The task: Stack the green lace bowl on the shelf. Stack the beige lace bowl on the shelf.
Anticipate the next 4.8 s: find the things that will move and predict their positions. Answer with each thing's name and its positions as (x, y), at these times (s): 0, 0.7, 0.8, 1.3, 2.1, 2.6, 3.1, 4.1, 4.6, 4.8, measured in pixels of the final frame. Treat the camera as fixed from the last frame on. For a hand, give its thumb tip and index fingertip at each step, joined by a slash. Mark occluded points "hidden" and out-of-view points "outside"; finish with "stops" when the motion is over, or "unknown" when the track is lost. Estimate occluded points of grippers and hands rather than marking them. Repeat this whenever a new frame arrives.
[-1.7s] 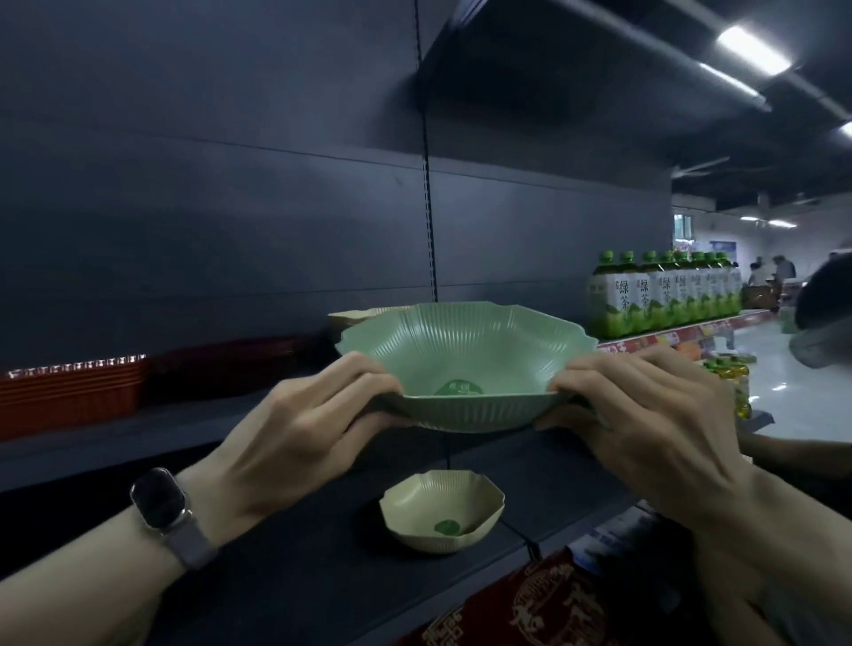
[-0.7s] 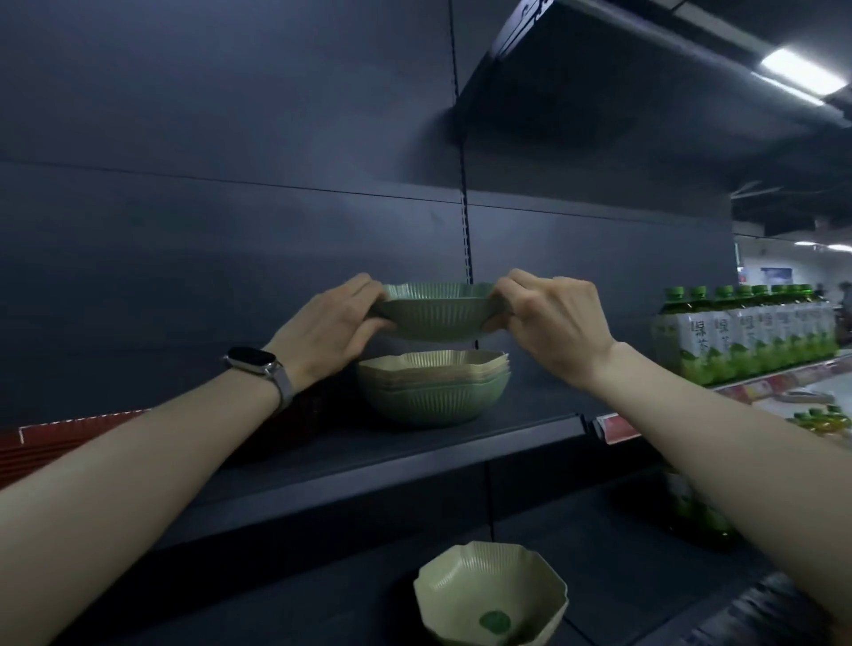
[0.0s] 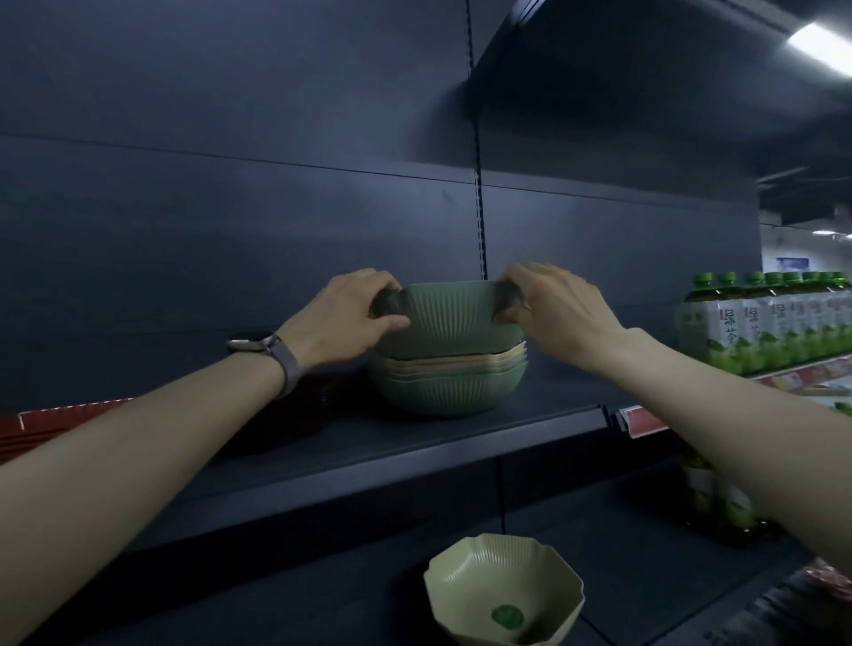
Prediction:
green ribbed bowl: (447, 320) (448, 341) (449, 346) stops
yellowish beige ribbed bowl: (503, 591) (503, 591) (503, 591) (503, 591) (503, 591) (503, 591) (503, 591) (506, 624) outside outside
left hand: (407, 318)/(396, 296) (403, 334)/(401, 328) (404, 342)/(403, 340) (405, 347)/(408, 352) (474, 484)/(484, 465) (455, 616)/(467, 595) (446, 632)/(453, 596) outside outside outside
right hand: (497, 310)/(506, 285) (494, 339)/(492, 325) (498, 346)/(493, 337) (503, 346)/(496, 350) (545, 468)/(542, 467) (542, 603)/(541, 596) outside/(532, 630) outside outside outside

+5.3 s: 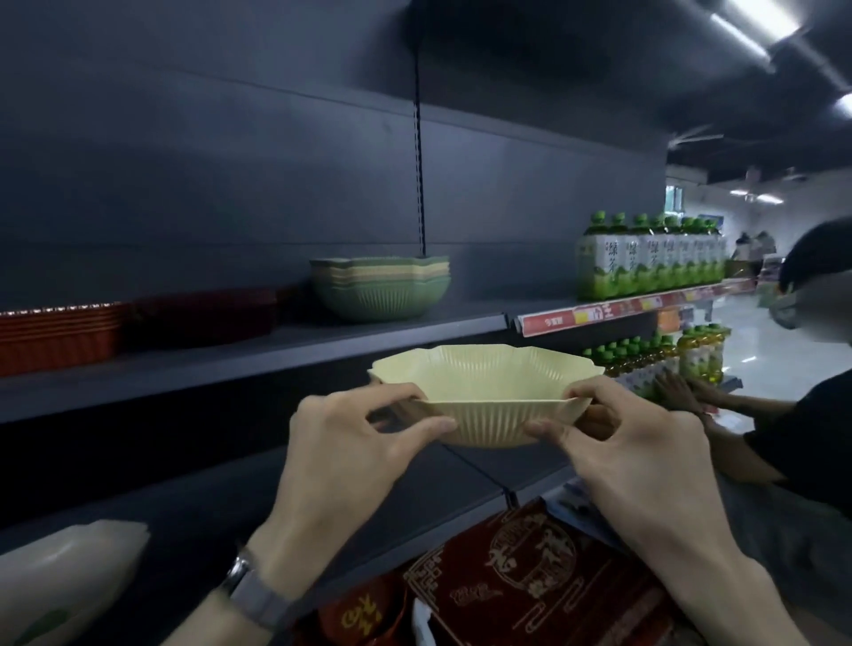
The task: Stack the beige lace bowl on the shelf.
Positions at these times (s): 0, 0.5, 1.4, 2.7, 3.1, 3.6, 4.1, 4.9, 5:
yellowish beige ribbed bowl: (485, 393) (468, 277) (392, 227) (380, 255) (347, 251) (373, 260) stops
left hand: (453, 423)/(434, 397) (436, 291)/(417, 268) (365, 218)/(352, 208) (356, 261)/(343, 257) (315, 255)/(319, 245) (141, 280)/(157, 261) outside outside outside
right hand: (534, 423)/(562, 410) (525, 298)/(555, 286) (415, 223)/(435, 217) (410, 254)/(420, 249) (365, 241)/(381, 239) (168, 274)/(194, 295) outside (51, 617)/(79, 562) (59, 615)/(91, 565)

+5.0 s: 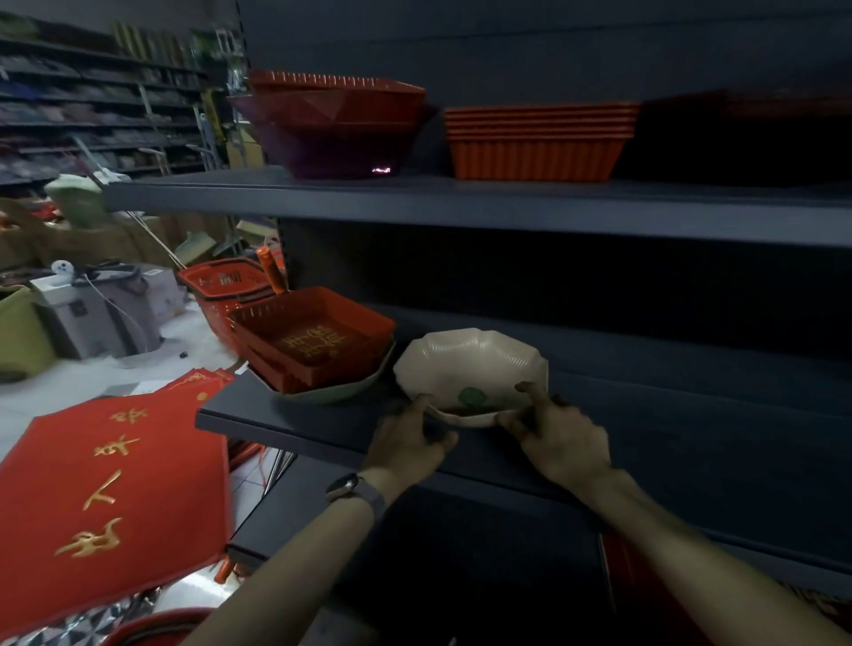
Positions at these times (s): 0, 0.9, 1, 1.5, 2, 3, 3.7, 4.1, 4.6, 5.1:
grayish beige ribbed bowl: (471, 377) (483, 396) (487, 401) (551, 396) (713, 434) hidden hidden outside outside outside
left hand: (454, 433)/(440, 398) (472, 449)/(438, 444) (471, 447)/(440, 441) (515, 435)/(479, 421) (659, 472)/(607, 430) unknown
right hand: (502, 411)/(518, 380) (529, 446)/(537, 431) (533, 450)/(544, 435) (610, 450)/(635, 442) (829, 530)/(845, 506) unknown

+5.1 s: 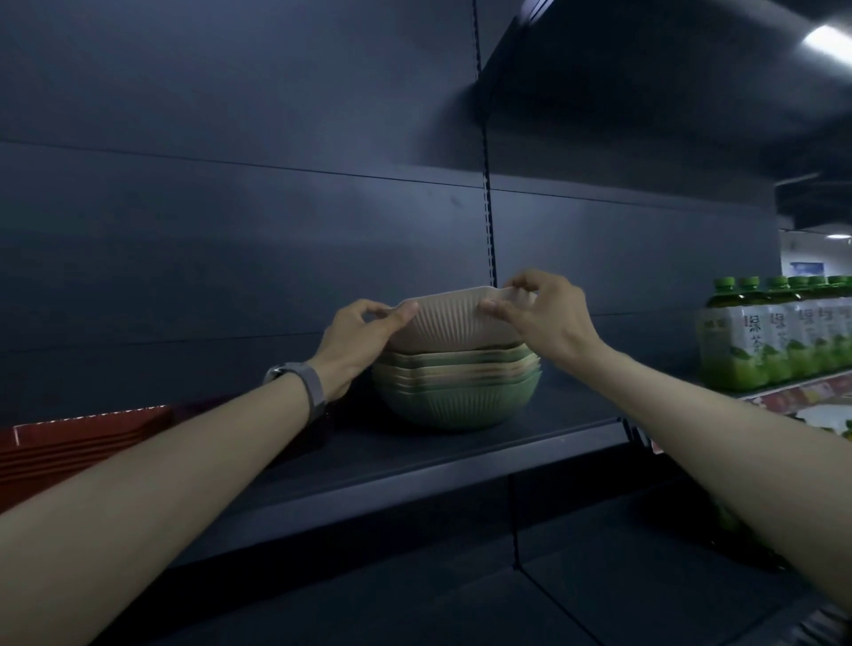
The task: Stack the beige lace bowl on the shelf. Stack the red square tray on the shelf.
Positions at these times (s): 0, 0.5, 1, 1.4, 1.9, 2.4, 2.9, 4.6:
grayish beige ribbed bowl: (451, 320) (451, 339) (459, 338) (458, 337) (415, 345) (415, 345) hidden hidden
left hand: (414, 300)/(398, 313) (415, 338)/(405, 341) (438, 356)/(412, 345) (438, 352)/(413, 342) (350, 432)/(353, 407) outside unknown
right hand: (482, 299)/(504, 291) (484, 332)/(504, 333) (484, 350)/(502, 337) (486, 347)/(504, 330) (396, 430)/(392, 422) outside outside outside

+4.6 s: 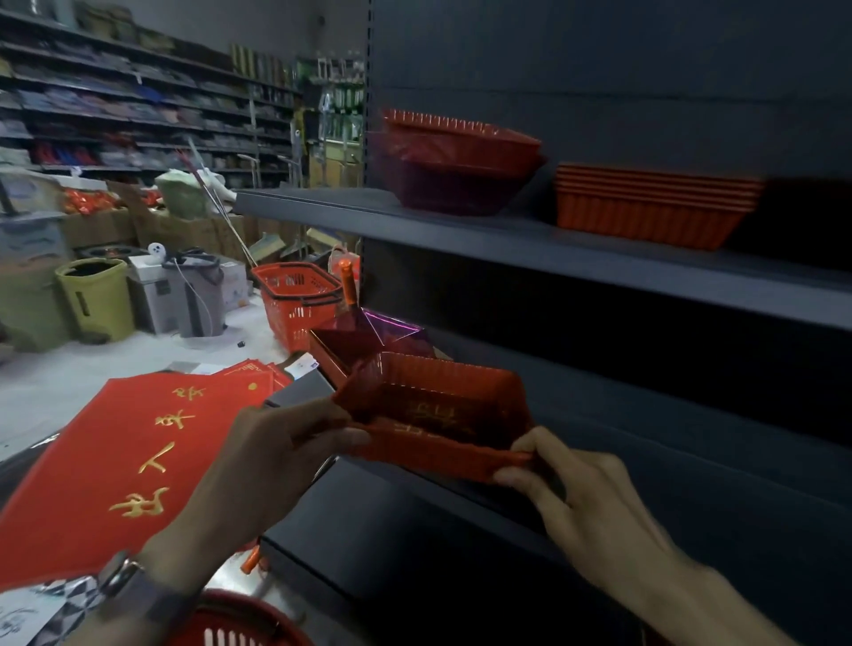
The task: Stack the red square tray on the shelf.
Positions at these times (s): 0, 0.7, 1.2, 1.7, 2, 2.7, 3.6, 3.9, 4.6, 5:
red square tray: (434, 416) (543, 305) (719, 127) (747, 50) (690, 96) (645, 158) (647, 176) (647, 175) stops

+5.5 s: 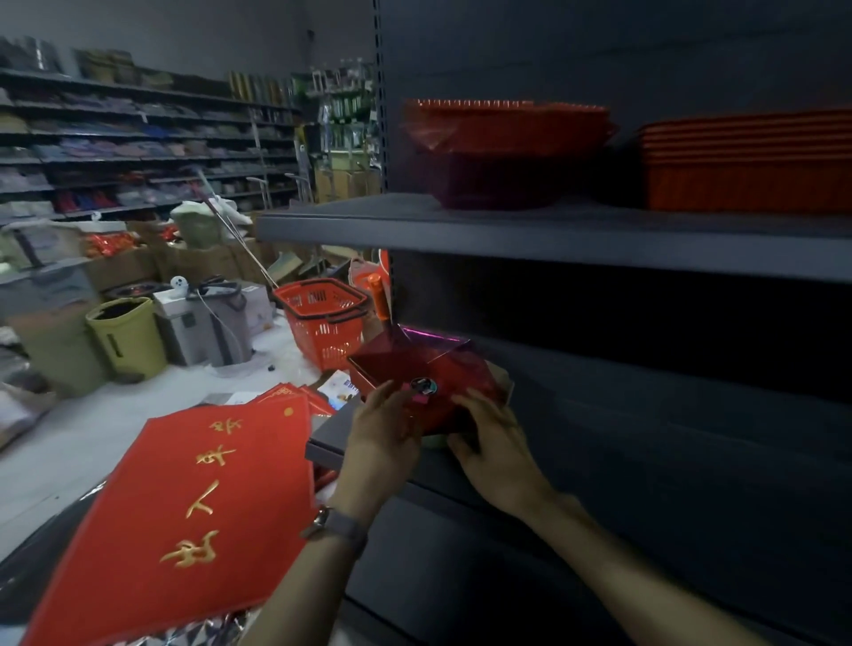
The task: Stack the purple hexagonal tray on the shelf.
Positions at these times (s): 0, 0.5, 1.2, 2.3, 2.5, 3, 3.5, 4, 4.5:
translucent purple tray: (429, 372) (430, 372) (449, 369) (593, 427) (670, 484) (817, 582) outside outside hidden
left hand: (407, 424)/(414, 397) (416, 426)/(420, 414) (427, 418)/(435, 394) (534, 496)/(507, 481) (582, 539)/(561, 525) outside outside/(508, 511) outside/(706, 326) unknown
right hand: (453, 438)/(449, 395) (450, 421)/(443, 401) (454, 402)/(459, 386) (706, 508)/(697, 437) (801, 575)/(759, 477) outside outside unknown

